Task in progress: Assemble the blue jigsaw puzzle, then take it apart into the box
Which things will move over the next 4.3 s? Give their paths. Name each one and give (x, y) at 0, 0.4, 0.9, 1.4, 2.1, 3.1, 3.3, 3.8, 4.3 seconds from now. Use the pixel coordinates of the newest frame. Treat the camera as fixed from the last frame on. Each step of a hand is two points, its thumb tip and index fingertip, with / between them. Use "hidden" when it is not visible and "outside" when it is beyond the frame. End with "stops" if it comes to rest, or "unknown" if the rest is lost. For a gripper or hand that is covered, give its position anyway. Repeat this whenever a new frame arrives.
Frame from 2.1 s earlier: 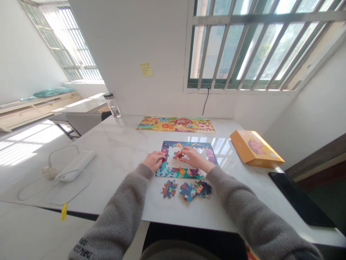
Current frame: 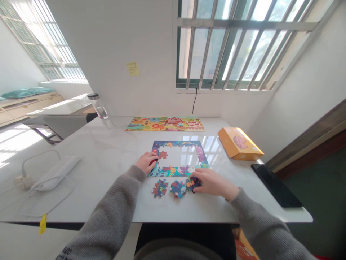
dark jigsaw piece with orange markings: (194, 182) (195, 171) (174, 155) (172, 161) (174, 158) (176, 159) (177, 157) (182, 155) (180, 148)
left hand: (155, 162)/(160, 159) (158, 157)/(160, 157) (171, 159)/(168, 160) (170, 160)/(169, 154) (171, 164)/(170, 154) (172, 165)/(172, 155) (173, 163)/(174, 153) (172, 151)/(174, 147) (171, 152)/(174, 148)
right hand: (194, 191)/(191, 180) (196, 176)/(195, 168) (174, 162)/(174, 152) (176, 162)/(181, 168) (178, 167)/(178, 150) (180, 164)/(179, 154) (182, 162)/(180, 154) (185, 158)/(184, 154) (181, 151)/(180, 147)

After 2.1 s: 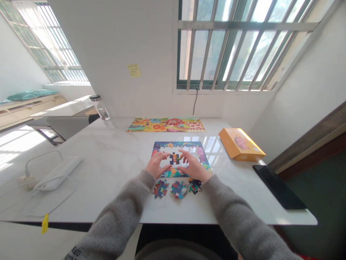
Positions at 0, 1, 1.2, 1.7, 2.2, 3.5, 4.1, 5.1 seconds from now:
dark jigsaw piece with orange markings: (175, 159) (176, 159) (178, 157) (183, 155) (180, 148) (179, 149) (179, 149) hidden
navy jigsaw piece with a pale orange patch: (195, 186) (195, 186) (195, 186) (195, 186) (195, 186) (195, 186) (196, 184) (181, 153)
left hand: (172, 165)/(171, 154) (172, 165)/(172, 156) (174, 163)/(174, 154) (173, 152)/(175, 148) (172, 152)/(175, 149) (173, 154)/(175, 149) (173, 154)/(175, 149) (177, 158)/(180, 148)
right hand: (179, 167)/(179, 151) (181, 165)/(179, 155) (182, 162)/(181, 154) (185, 159)/(185, 155) (182, 151)/(181, 148) (189, 154)/(184, 154) (200, 189)/(193, 184) (184, 158)/(179, 150)

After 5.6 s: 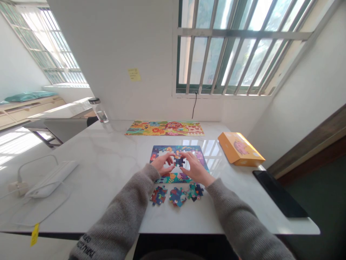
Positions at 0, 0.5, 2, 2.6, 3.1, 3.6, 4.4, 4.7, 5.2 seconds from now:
navy jigsaw piece with a pale orange patch: (180, 161) (180, 159) (174, 157) (171, 154) (170, 155) (171, 157) (171, 153) stops
left hand: (173, 167)/(175, 156) (174, 164)/(176, 154) (171, 163)/(171, 155) (165, 158)/(167, 151) (168, 162)/(168, 154) (167, 162)/(169, 154) (164, 160)/(168, 156) (167, 162)/(169, 156) (168, 164)/(170, 158)
right hand: (183, 167)/(178, 154) (183, 165)/(182, 154) (183, 165)/(180, 158) (175, 158)/(169, 152) (175, 157)/(174, 155) (174, 162)/(170, 155) (173, 156)/(170, 154) (175, 155)/(171, 153) (180, 158)/(174, 154)

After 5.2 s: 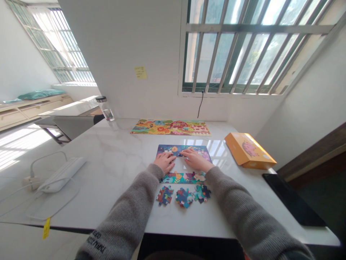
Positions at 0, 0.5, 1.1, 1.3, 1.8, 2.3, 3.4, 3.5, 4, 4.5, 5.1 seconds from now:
blue jigsaw piece with red markings: (184, 196) (184, 196) (184, 196) (184, 196) (186, 195) (182, 159) (184, 161) (184, 162) (184, 163) (185, 159) (183, 159)
left hand: (174, 164)/(176, 157) (173, 163)/(175, 156) (173, 164)/(175, 157) (173, 164)/(175, 157) (173, 163)/(175, 157) (180, 160)/(180, 157) (180, 167)/(183, 157) (180, 168)/(182, 158) (179, 169)/(181, 161) (177, 165)/(179, 158) (178, 167)/(181, 161)
right hand: (186, 158)/(179, 154) (184, 159)/(179, 155) (186, 184)/(181, 179) (189, 208)/(182, 191) (189, 207)/(186, 193) (184, 166)/(184, 158) (188, 168)/(186, 158) (188, 169)/(185, 159) (187, 170)/(183, 161) (186, 163)/(184, 159) (185, 164)/(182, 160)

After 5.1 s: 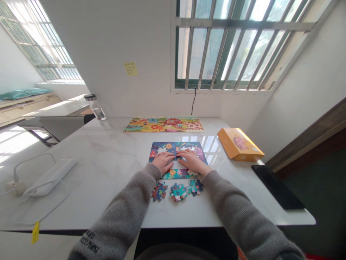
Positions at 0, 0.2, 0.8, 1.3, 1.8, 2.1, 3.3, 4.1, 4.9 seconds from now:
teal and navy jigsaw piece: (196, 186) (196, 186) (196, 185) (198, 183) (179, 158) (176, 157) (182, 158) (181, 160) (180, 160)
right hand: (179, 160)/(175, 156) (185, 157)/(182, 153) (203, 193)/(198, 185) (203, 187)/(200, 180) (184, 162)/(179, 155) (181, 160)/(176, 153) (185, 159)/(182, 149) (186, 161)/(182, 149) (185, 166)/(181, 159)

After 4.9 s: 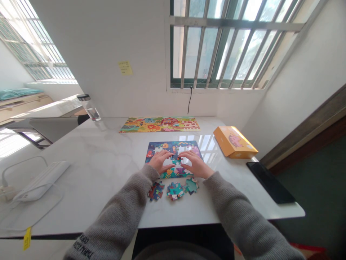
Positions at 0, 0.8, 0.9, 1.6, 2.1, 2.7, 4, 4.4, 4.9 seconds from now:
teal and navy jigsaw piece: (176, 159) (188, 149) (188, 149) (191, 150) (189, 150) (189, 152) (186, 153) (181, 149) (180, 149)
left hand: (174, 164)/(174, 156) (171, 163)/(174, 156) (171, 163)/(174, 156) (172, 162)/(174, 159) (184, 153)/(186, 149) (185, 157)/(186, 154) (172, 161)/(175, 155) stops
right hand: (181, 165)/(177, 158) (192, 152)/(190, 149) (192, 152)/(190, 149) (198, 149)/(193, 149) (197, 151)/(193, 149) (195, 151)/(193, 148) (189, 157)/(185, 151) (186, 151)/(181, 148) (184, 151)/(179, 149)

